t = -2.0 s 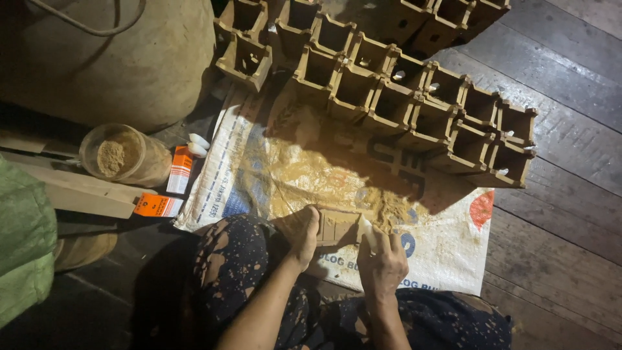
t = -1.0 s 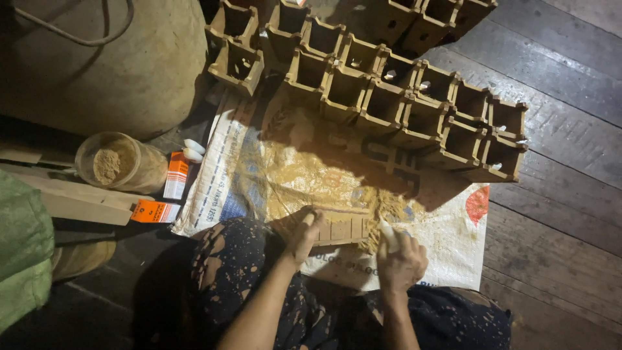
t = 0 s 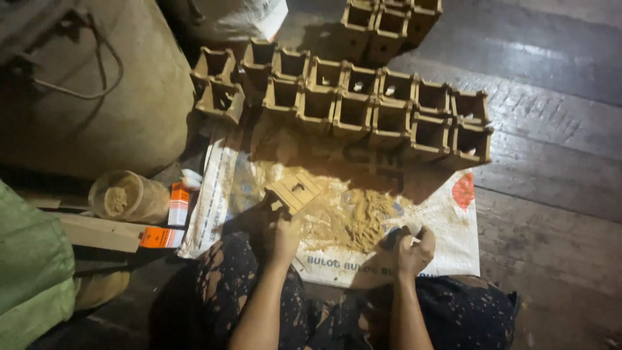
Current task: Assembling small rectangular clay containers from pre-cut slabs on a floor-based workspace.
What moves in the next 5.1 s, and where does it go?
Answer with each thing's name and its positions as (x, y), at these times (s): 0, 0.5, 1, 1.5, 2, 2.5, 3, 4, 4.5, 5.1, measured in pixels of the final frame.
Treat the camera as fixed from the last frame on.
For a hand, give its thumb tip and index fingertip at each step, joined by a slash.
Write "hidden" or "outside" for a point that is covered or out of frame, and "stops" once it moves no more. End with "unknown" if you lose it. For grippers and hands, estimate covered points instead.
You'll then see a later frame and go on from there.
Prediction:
small rectangular brown container: (294, 192) (303, 212) (320, 219) (329, 216) (319, 219) (323, 220) (322, 217) (324, 215) (326, 214) (322, 229)
left hand: (301, 221)/(294, 224) (298, 220)/(279, 210) (293, 220)/(289, 211) (258, 205)/(264, 213) (306, 247)/(306, 221) (313, 239)/(311, 241) (315, 238)/(314, 231) (309, 246)/(300, 233) (318, 240)/(306, 239) (312, 226)/(289, 244)
right hand: (409, 230)/(419, 227) (414, 232)/(436, 227) (332, 243)/(342, 234) (346, 222)/(346, 235) (334, 225)/(332, 228) (337, 246)/(348, 207) (347, 226)/(350, 238) (363, 233)/(357, 230) (363, 228)/(365, 225) (352, 228)/(354, 223)

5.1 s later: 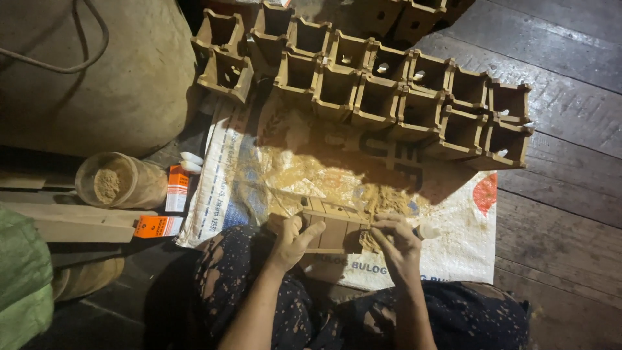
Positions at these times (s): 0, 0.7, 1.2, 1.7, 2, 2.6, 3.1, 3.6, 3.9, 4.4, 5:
left hand: (322, 225)/(297, 243) (318, 225)/(305, 242) (318, 224)/(307, 241) (320, 225)/(311, 241) (322, 225)/(309, 242) (327, 226)/(306, 244) (320, 222)/(311, 240) (321, 218)/(316, 238) (319, 219)/(320, 238) (316, 219)/(318, 225) (333, 245)/(318, 239)
right hand: (367, 231)/(370, 225) (376, 228)/(376, 218) (368, 226)/(370, 224) (355, 228)/(364, 222) (355, 228)/(360, 221) (351, 232)/(359, 225) (379, 230)/(379, 226) (351, 227)/(357, 221) (347, 227)/(357, 220) (378, 227)/(383, 225) (350, 220)/(357, 219)

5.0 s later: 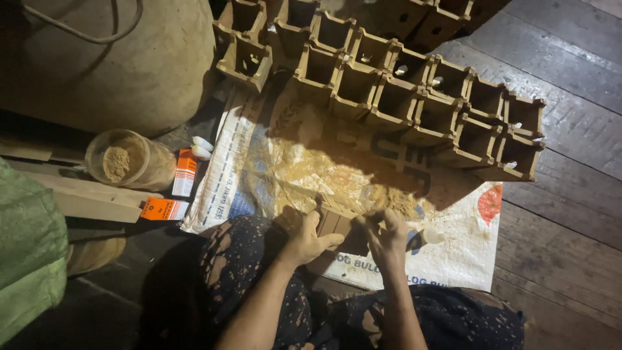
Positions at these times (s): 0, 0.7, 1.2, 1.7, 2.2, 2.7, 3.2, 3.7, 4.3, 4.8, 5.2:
left hand: (340, 243)/(325, 236) (339, 239)/(321, 234) (338, 239)/(324, 231) (336, 241)/(325, 234) (335, 238)/(324, 226) (333, 237)/(326, 233) (336, 239)/(328, 233) (336, 234)/(326, 227) (332, 237)/(329, 234) (328, 238)/(325, 235) (338, 239)/(330, 235)
right hand: (359, 219)/(366, 218) (386, 226)/(391, 224) (366, 220)/(370, 219) (350, 216)/(361, 209) (395, 225)/(393, 226) (341, 219)/(350, 217) (374, 204)/(377, 204) (389, 222)/(391, 223) (344, 214)/(350, 209) (340, 215)/(350, 205) (371, 198)/(376, 199)

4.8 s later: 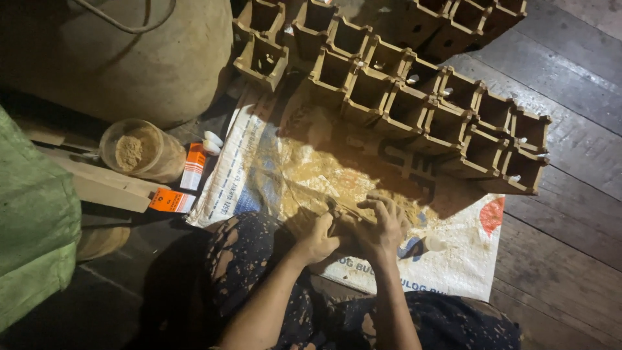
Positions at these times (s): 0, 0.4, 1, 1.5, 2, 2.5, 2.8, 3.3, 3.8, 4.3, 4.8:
right hand: (349, 218)/(360, 208) (380, 203)/(384, 204) (388, 215)/(390, 214) (395, 216)/(396, 213) (396, 223)/(400, 226) (353, 211)/(364, 208) (349, 201)/(361, 198) (385, 230)/(391, 231) (345, 215)/(349, 212) (354, 207)/(361, 200) (395, 212)/(397, 212)

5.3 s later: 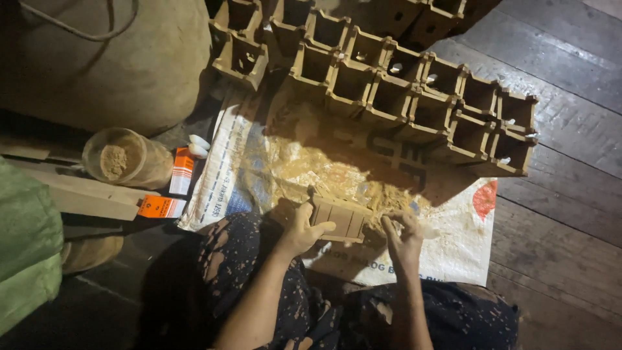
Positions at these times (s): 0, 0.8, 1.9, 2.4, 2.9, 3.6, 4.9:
small white glue bottle: (429, 231) (429, 231) (429, 231) (429, 231) (429, 231) (429, 231) (375, 233)
left hand: (327, 229)/(323, 222) (325, 231)/(321, 225) (329, 233)/(322, 227) (330, 234)/(324, 228) (325, 231)/(321, 224) (327, 233)/(322, 226) (331, 222)/(310, 218)
right hand: (379, 221)/(383, 220) (372, 217)/(374, 209) (361, 215)/(366, 211) (358, 215)/(362, 207) (384, 227)/(387, 225) (358, 224)/(370, 211) (371, 239)/(379, 229)

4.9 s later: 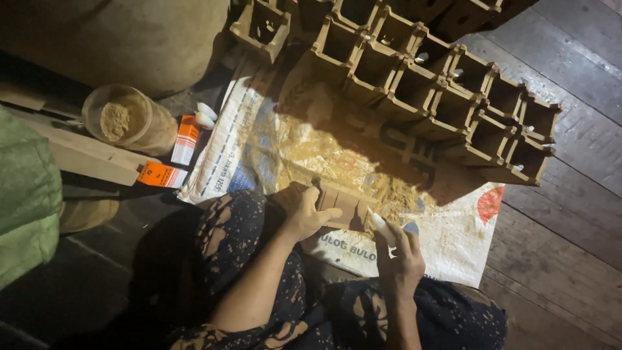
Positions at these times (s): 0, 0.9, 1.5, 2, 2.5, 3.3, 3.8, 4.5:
small white glue bottle: (382, 227) (373, 226) (373, 225) (380, 223) (354, 215) (340, 212) stops
left hand: (339, 212)/(317, 205) (338, 211)/(319, 205) (339, 211)/(323, 205) (340, 211)/(321, 205) (346, 212)/(340, 202) (338, 208)/(336, 212) (345, 215)/(339, 209) (341, 215)/(340, 209)
right hand: (378, 233)/(387, 224) (369, 230)/(377, 222) (371, 230)/(378, 222) (381, 228)/(387, 221) (351, 220)/(362, 212) (341, 217)/(347, 207) (343, 216)/(351, 207) (343, 216)/(352, 207)

